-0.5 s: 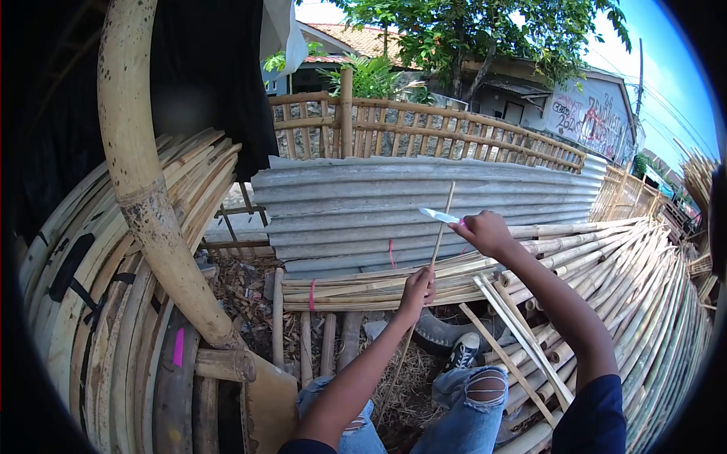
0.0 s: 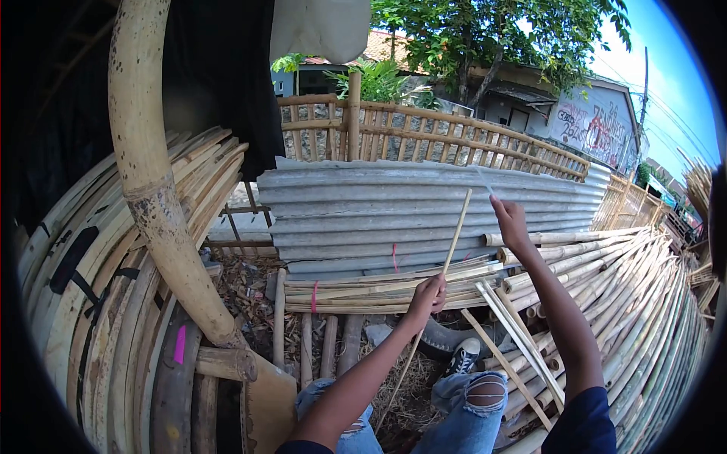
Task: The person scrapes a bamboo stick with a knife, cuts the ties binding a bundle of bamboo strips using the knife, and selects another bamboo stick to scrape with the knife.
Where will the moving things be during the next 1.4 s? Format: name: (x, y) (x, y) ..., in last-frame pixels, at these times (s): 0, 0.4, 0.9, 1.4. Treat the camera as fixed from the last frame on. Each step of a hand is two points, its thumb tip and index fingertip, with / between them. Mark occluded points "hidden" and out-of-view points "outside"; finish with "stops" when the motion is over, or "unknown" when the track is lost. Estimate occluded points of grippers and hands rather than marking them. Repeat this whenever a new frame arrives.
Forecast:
knife with pink handle: (490, 191) (462, 223) (450, 244) (456, 227)
right hand: (492, 198)/(498, 218) (465, 232)/(479, 242) (456, 250)/(475, 253) (460, 235)/(476, 243)

